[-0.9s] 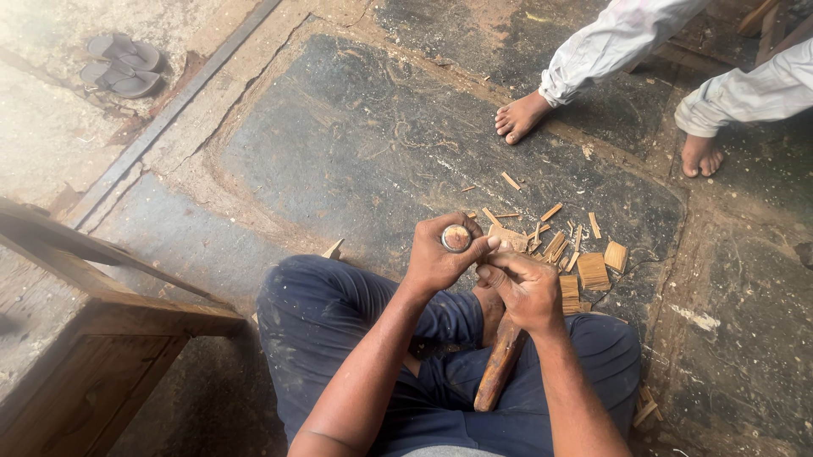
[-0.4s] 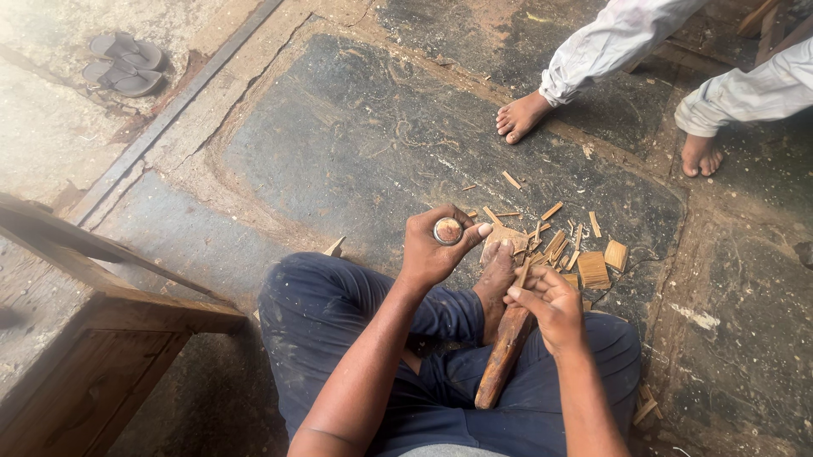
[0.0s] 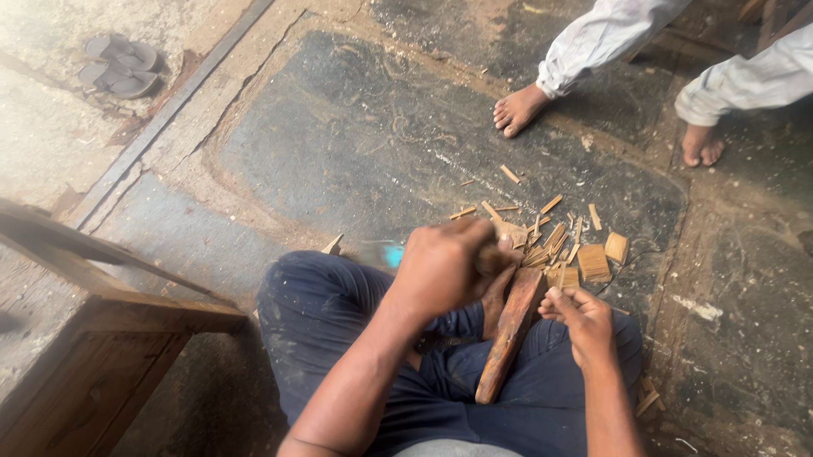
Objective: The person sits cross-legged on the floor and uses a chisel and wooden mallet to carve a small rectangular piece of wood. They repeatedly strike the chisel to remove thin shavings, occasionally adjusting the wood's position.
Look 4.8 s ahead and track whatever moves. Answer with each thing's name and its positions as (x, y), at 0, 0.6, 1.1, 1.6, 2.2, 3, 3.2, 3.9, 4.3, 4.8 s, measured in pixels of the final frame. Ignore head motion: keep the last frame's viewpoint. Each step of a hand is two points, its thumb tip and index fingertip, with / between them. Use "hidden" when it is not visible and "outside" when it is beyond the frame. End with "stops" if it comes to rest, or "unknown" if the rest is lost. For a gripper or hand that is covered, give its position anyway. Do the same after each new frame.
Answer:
wooden-handled chisel with teal blade: (426, 258) (366, 342) (329, 394) stops
thin wooden peg: (560, 281) (528, 283) (518, 286) (508, 292) (506, 286) (504, 294) (508, 291) (503, 299) stops
left hand: (510, 255)/(483, 244) (399, 323)/(378, 302) (345, 307)/(308, 258) (286, 257)/(235, 219) (401, 256)/(386, 234) (496, 239)/(499, 238) (495, 242)/(495, 239) (501, 248)/(509, 252) (508, 263)/(502, 246) (510, 260)/(499, 240)
right hand: (554, 292)/(548, 295) (526, 294)/(522, 294) (521, 297)/(519, 297) (517, 305)/(514, 302) (515, 298)/(513, 297) (511, 304)/(508, 303) stops

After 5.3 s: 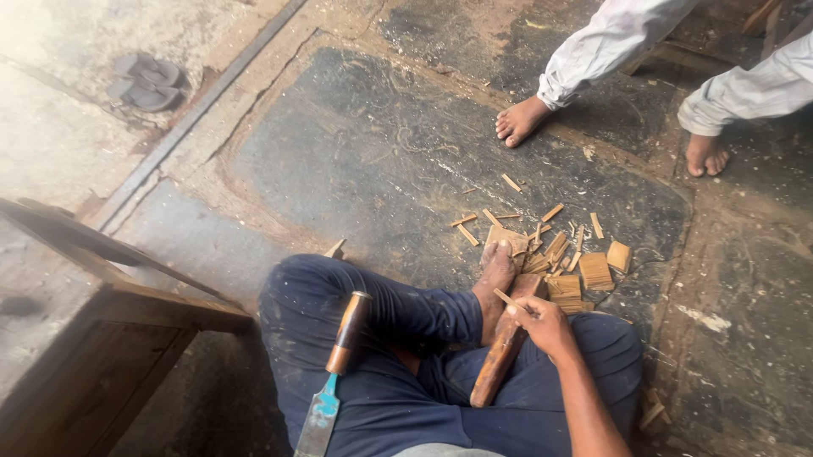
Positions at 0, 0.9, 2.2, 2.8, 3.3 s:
wooden-handled chisel with teal blade: (333, 377) (333, 377) (323, 337) (302, 260) (314, 253)
thin wooden peg: (506, 300) (522, 281) (498, 263) (487, 255) (500, 239)
left hand: (509, 260)/(516, 242) (428, 417)/(431, 400) (335, 335)/(322, 329) (315, 258)/(309, 247) (319, 256)/(310, 253)
right hand: (509, 307)/(510, 307) (522, 295)/(522, 290) (496, 283)/(487, 279) (479, 275)/(494, 269) (495, 252)/(489, 239)

